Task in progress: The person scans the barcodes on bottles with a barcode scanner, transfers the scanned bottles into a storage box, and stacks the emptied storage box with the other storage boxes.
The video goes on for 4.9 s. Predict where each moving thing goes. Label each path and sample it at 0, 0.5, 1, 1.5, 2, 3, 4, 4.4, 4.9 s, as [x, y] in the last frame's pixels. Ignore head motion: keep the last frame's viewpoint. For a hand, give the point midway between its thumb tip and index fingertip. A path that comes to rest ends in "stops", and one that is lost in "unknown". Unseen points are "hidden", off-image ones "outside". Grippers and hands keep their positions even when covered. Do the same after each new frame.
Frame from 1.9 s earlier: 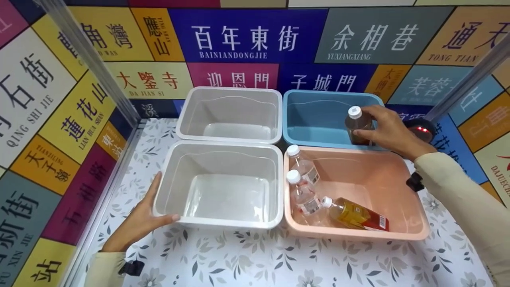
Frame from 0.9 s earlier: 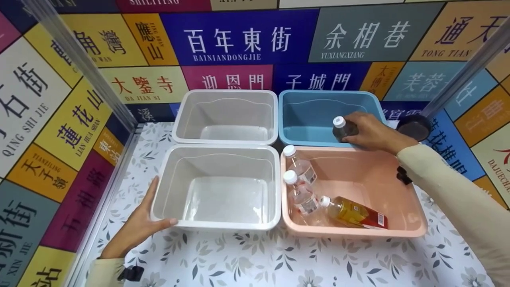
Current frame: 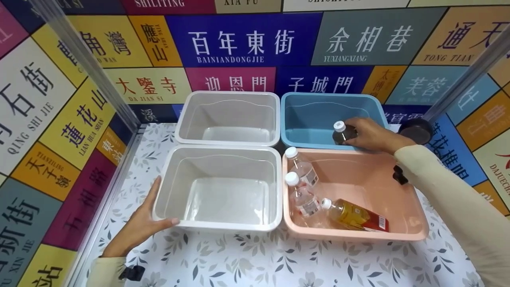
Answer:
tea bottle with red and gold label: [345, 135] [344, 135] [343, 136] [339, 136] [321, 141] stops
right hand: [347, 135] [347, 136] [346, 135] [346, 133] [347, 129] [343, 135] [345, 160] [343, 170] [339, 186]

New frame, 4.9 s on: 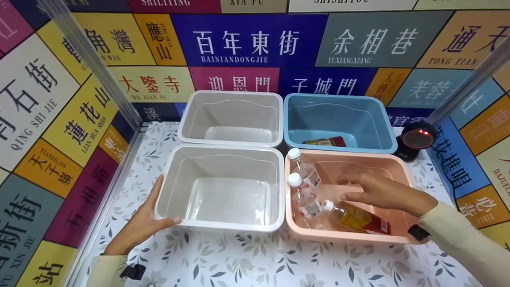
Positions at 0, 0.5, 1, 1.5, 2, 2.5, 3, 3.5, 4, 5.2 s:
tea bottle with red and gold label: [359, 218] [359, 218] [359, 218] [359, 218] [359, 218] [359, 218] [359, 218] [360, 214] [358, 209] [364, 191]
right hand: [341, 188] [341, 200] [345, 209] [349, 206] [348, 206] [346, 207] [340, 215] [348, 209] [356, 200] [374, 181]

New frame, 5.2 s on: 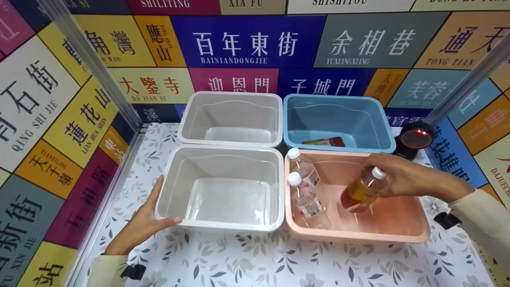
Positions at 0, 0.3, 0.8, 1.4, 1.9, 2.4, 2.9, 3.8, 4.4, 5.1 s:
tea bottle with red and gold label: [363, 191] [364, 185] [377, 172] [395, 161] [415, 139] [428, 138] [435, 142] [431, 151] [426, 152] [435, 148]
right hand: [373, 181] [381, 173] [394, 165] [417, 157] [437, 139] [454, 140] [461, 145] [455, 155] [451, 157] [462, 153]

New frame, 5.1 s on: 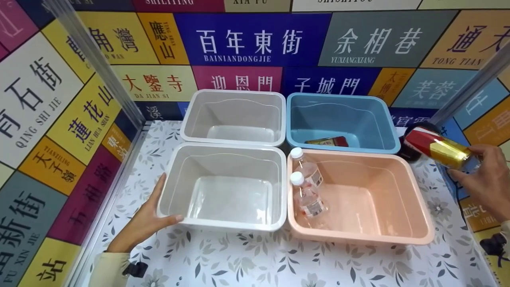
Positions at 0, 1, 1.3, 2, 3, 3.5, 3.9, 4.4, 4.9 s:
tea bottle with red and gold label: [440, 149] [450, 138] [449, 135] [436, 134] [414, 135] [406, 136] [400, 135] [393, 135] [388, 133]
right hand: [468, 154] [478, 145] [477, 142] [462, 139] [436, 139] [427, 140] [420, 138] [411, 137] [406, 135]

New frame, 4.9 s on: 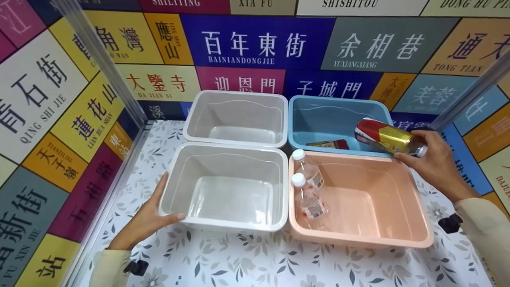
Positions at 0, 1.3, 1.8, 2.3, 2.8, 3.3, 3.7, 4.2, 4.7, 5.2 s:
tea bottle with red and gold label: [389, 137] [375, 137] [373, 138] [367, 140] [360, 140] [356, 140] [352, 141] [346, 141] [343, 143] [324, 143]
right hand: [407, 139] [394, 136] [392, 136] [386, 136] [379, 136] [374, 136] [371, 136] [364, 136] [362, 138] [367, 135]

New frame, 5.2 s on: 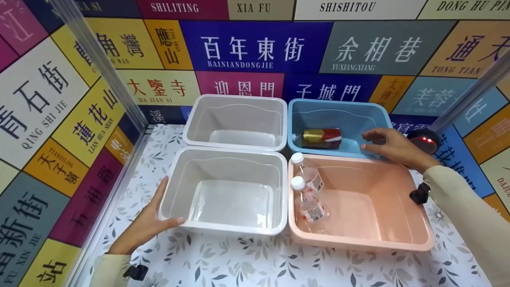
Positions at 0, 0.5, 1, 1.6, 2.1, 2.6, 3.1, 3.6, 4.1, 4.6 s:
right hand: [366, 138] [360, 141] [349, 147] [344, 153] [337, 161] [332, 166] [326, 171] [321, 174] [317, 177] [314, 182]

